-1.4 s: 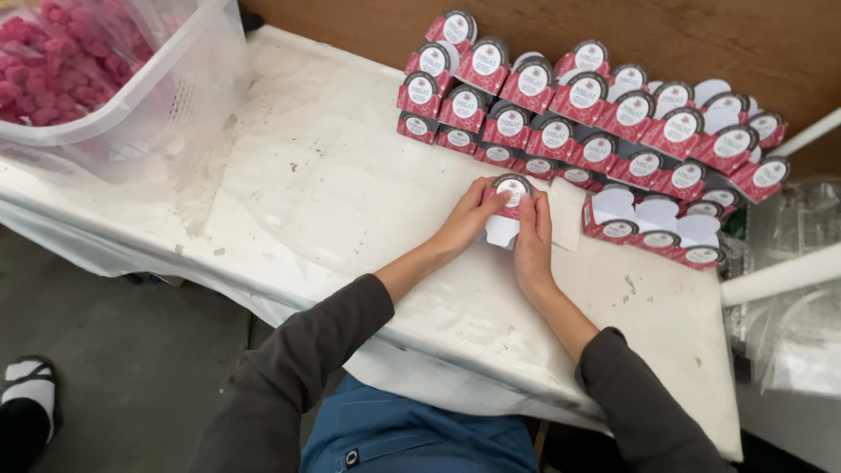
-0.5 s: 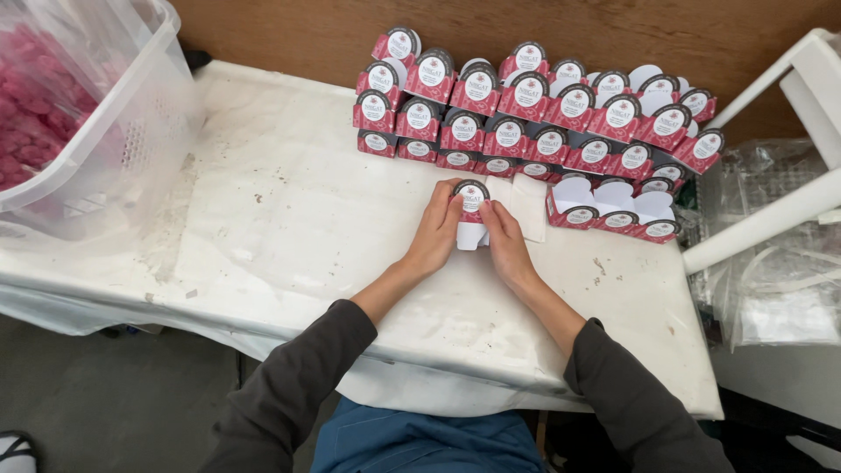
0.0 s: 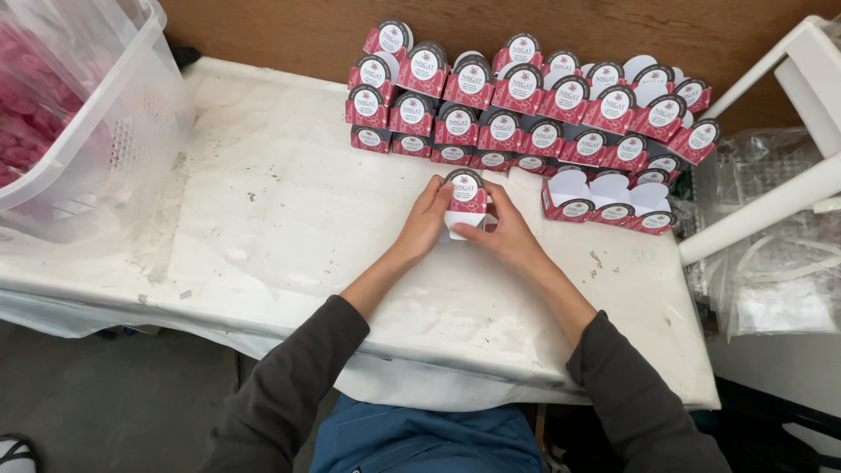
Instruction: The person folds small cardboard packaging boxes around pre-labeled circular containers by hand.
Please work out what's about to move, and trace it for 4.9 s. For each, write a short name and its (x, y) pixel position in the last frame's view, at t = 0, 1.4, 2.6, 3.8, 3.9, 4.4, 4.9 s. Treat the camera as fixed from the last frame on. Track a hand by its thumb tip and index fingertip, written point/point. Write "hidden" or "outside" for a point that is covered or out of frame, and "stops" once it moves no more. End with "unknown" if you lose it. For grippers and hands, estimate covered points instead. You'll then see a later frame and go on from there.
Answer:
left hand: (452, 184)/(458, 201) (470, 206)/(463, 196) (486, 225)/(472, 176) (473, 194)/(463, 188) (469, 198)/(468, 195) (487, 219)/(476, 195) (473, 197)/(461, 188)
right hand: (451, 229)/(471, 183) (465, 215)/(473, 175) (488, 198)/(489, 171) (499, 209)/(474, 180) (496, 211)/(482, 178) (497, 189)/(492, 181) (502, 186)/(483, 172)

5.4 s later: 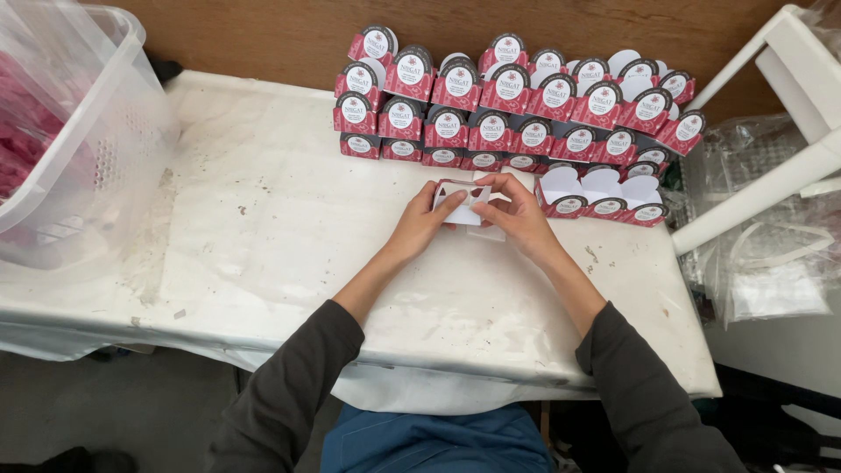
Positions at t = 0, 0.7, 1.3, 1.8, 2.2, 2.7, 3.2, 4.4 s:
left hand: (464, 192)/(454, 199) (471, 196)/(445, 209) (479, 212)/(476, 195) (464, 205)/(459, 198) (465, 205)/(461, 205) (459, 196)/(464, 198) (461, 196)/(463, 195) (467, 205)/(465, 201)
right hand: (475, 206)/(479, 180) (469, 211)/(468, 183) (489, 188)/(481, 176) (470, 211)/(471, 179) (465, 218)/(470, 187) (472, 210)/(465, 185) (469, 219)/(463, 183) (473, 204)/(465, 175)

